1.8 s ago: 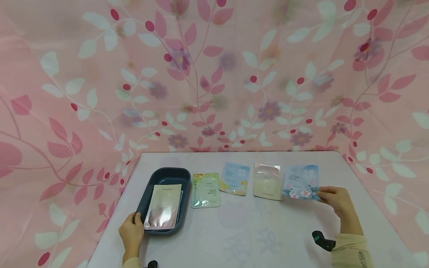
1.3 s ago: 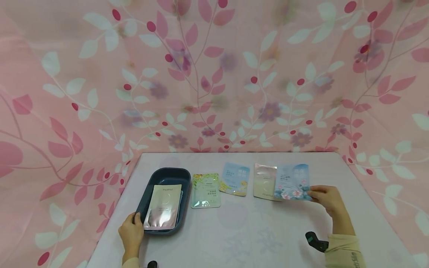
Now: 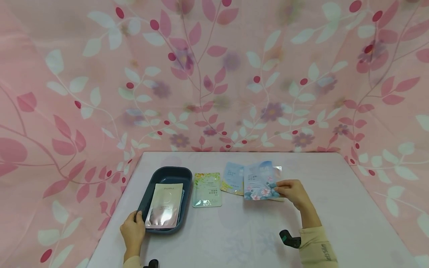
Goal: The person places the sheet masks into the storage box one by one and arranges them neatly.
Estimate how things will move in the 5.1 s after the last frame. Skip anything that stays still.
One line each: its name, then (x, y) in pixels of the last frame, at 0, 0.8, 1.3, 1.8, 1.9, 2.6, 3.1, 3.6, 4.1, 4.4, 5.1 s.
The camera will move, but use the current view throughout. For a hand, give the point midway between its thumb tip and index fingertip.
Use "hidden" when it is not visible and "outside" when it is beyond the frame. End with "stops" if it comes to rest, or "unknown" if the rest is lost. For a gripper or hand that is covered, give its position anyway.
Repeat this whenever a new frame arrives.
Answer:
blue sheet mask with pink flowers: (261, 182) (238, 186) (220, 186) (206, 187) (202, 188) (187, 190) (180, 192) (175, 196) (169, 201) (166, 204) (162, 206)
right hand: (275, 188) (251, 190) (234, 190) (220, 188) (216, 189) (199, 192) (191, 194) (186, 197) (179, 201) (176, 205) (172, 211)

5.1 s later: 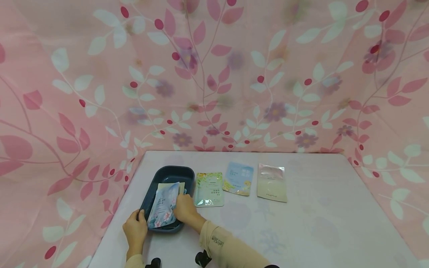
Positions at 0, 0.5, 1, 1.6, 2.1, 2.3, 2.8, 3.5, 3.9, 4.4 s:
right hand: (174, 210) (174, 213) (171, 216) (171, 215) (171, 215) (170, 216) (176, 205) (197, 194) (208, 190) (220, 187)

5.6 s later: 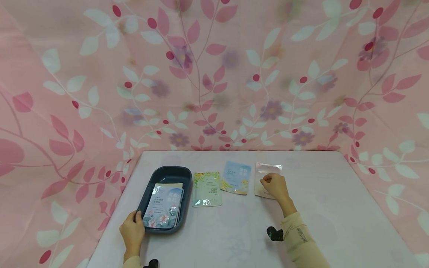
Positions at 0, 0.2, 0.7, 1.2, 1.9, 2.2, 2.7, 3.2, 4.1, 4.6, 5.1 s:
cream and metallic pink sheet mask: (268, 179) (268, 179) (268, 179) (268, 179) (268, 181) (268, 181) (268, 181) (270, 180) (258, 176) (242, 173) (224, 176)
right hand: (262, 182) (269, 182) (281, 185) (285, 190) (280, 192) (279, 194) (280, 194) (283, 192) (270, 185) (256, 182) (237, 184)

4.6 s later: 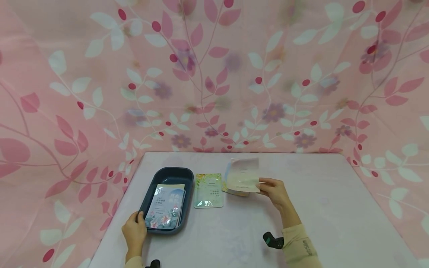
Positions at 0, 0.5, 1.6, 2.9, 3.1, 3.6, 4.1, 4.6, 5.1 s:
cream and metallic pink sheet mask: (243, 175) (226, 177) (186, 191) (169, 201) (167, 202) (165, 204) stops
right hand: (257, 184) (239, 185) (198, 195) (179, 205) (177, 208) (175, 211) (175, 213) (174, 208) (188, 196)

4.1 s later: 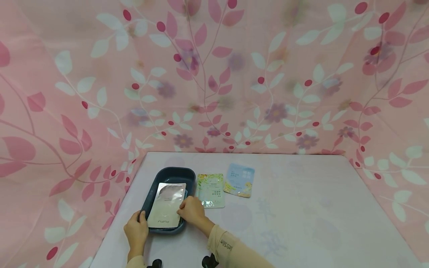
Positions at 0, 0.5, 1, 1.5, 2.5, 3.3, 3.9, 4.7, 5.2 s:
right hand: (177, 212) (176, 208) (190, 196) (213, 184) (243, 182) (249, 189) (246, 192) (251, 188) (255, 187)

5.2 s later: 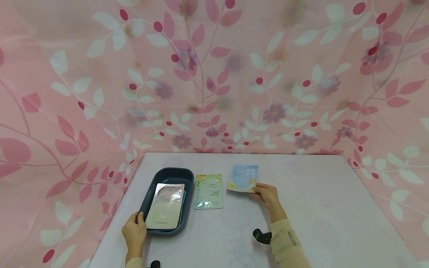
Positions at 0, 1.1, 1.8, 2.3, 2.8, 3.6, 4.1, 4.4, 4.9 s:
light blue sheet mask with yellow flowers: (243, 179) (216, 176) (193, 188) (182, 196) (178, 195) (166, 201) stops
right hand: (253, 187) (228, 186) (206, 196) (194, 203) (186, 202) (177, 206) (175, 209) (177, 206) (206, 195)

